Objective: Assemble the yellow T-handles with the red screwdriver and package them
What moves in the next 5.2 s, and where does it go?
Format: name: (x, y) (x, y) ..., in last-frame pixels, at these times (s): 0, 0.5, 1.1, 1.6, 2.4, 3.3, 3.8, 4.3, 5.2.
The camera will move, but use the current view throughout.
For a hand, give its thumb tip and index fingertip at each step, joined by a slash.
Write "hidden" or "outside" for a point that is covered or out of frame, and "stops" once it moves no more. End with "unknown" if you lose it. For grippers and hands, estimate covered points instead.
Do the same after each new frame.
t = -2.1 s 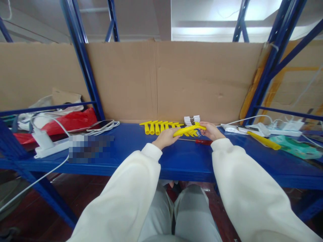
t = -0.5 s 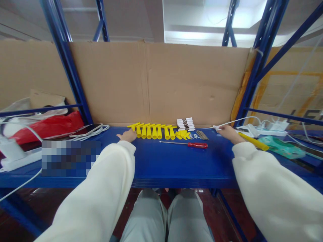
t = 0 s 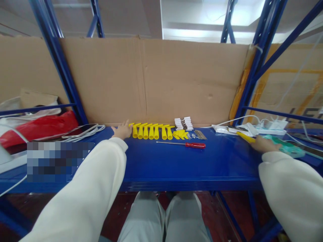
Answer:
yellow T-handle: (249, 139) (228, 118) (172, 125) (174, 127) (173, 132) (155, 131) (160, 133) (164, 133) (164, 134)
black and white packaging card: hidden (216, 112) (163, 118) (163, 120) (171, 125) (189, 120) (182, 114) (181, 116) (195, 121)
left hand: (131, 124)/(129, 120) (157, 118)/(154, 110) (152, 122)/(152, 118) (161, 123)/(160, 123) (167, 123)/(168, 125) (161, 128)/(155, 122) (166, 133)/(161, 123) (171, 135)/(167, 125) (170, 135)/(167, 125)
right hand: (246, 139)/(249, 137) (234, 124)/(239, 115) (180, 129)/(179, 119) (181, 131)/(180, 121) (178, 125)/(176, 126) (197, 118)/(200, 120) (190, 113)/(189, 112) (186, 115)/(186, 113) unknown

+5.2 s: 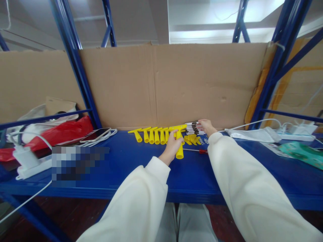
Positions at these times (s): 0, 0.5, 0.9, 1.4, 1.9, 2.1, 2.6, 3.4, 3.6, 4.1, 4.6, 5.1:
yellow T-handle: (179, 141) (179, 142) (179, 143) (178, 149) (158, 151) (156, 152) (157, 152) (157, 153) (158, 153) (158, 153) (158, 154) (161, 154)
black and white packaging card: (206, 124) (213, 126) (211, 129) (209, 132) (215, 134) stops
red screwdriver: (202, 152) (202, 152) (202, 152) (202, 152) (209, 155) (208, 154) (206, 147) (206, 147) (207, 147) stops
left hand: (183, 140)/(178, 130) (183, 140)/(179, 130) (183, 141)/(179, 131) (182, 139)/(177, 133) (165, 136)/(163, 133) (162, 138)/(162, 136) (163, 141)/(164, 140) (165, 143)/(165, 145) (165, 143)/(165, 145) (165, 143)/(165, 146) (165, 143)/(166, 146) (170, 144)/(171, 145)

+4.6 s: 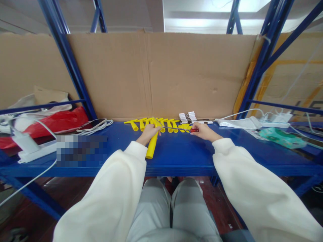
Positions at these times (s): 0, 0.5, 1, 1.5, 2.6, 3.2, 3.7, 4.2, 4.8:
yellow T-handle: (153, 140) (156, 140) (160, 140) stops
left hand: (159, 130)/(160, 133) (164, 131)/(165, 132) (166, 130)/(167, 133) (166, 129)/(166, 134) (166, 129)/(166, 132) stops
right hand: (191, 132)/(193, 130) (196, 131)/(195, 131) (197, 133)/(196, 132) stops

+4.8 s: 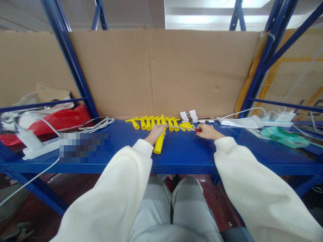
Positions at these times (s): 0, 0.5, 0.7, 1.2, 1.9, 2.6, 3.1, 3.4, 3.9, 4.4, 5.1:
yellow T-handle: (160, 138) (160, 138) (160, 139) (160, 139) (161, 139) (160, 139) (161, 139) (161, 139) (160, 138) (160, 137) (157, 132)
red screwdriver: (199, 130) (199, 130) (198, 132) (199, 131) (200, 131) (201, 131) (201, 134) (201, 136) stops
right hand: (198, 133)/(197, 132) (197, 133)/(197, 133) (198, 134)/(197, 133) (198, 134)/(197, 133) (199, 134)/(198, 132) (200, 134)/(199, 132) (199, 137)/(199, 134) (201, 138)/(199, 136) (185, 136)/(184, 136) (168, 133)/(167, 133) (166, 134)/(165, 134)

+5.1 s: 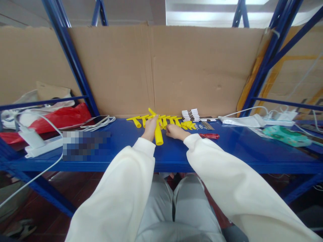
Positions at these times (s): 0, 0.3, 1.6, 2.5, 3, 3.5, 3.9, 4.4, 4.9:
yellow T-handle: (159, 131) (157, 129) (160, 132) (193, 128) (183, 123) (158, 128) (160, 131) (161, 134) (162, 136)
red screwdriver: (206, 136) (206, 136) (206, 136) (206, 136) (206, 136) (206, 136) (207, 135) (206, 129) (204, 126)
right hand: (168, 133)/(166, 133) (177, 124)/(175, 125) (206, 127)/(205, 128) (206, 122)/(203, 122) (200, 126)/(198, 126) (202, 125)/(199, 126) (199, 139)/(200, 136) (199, 134)/(202, 130) (195, 131)/(200, 128)

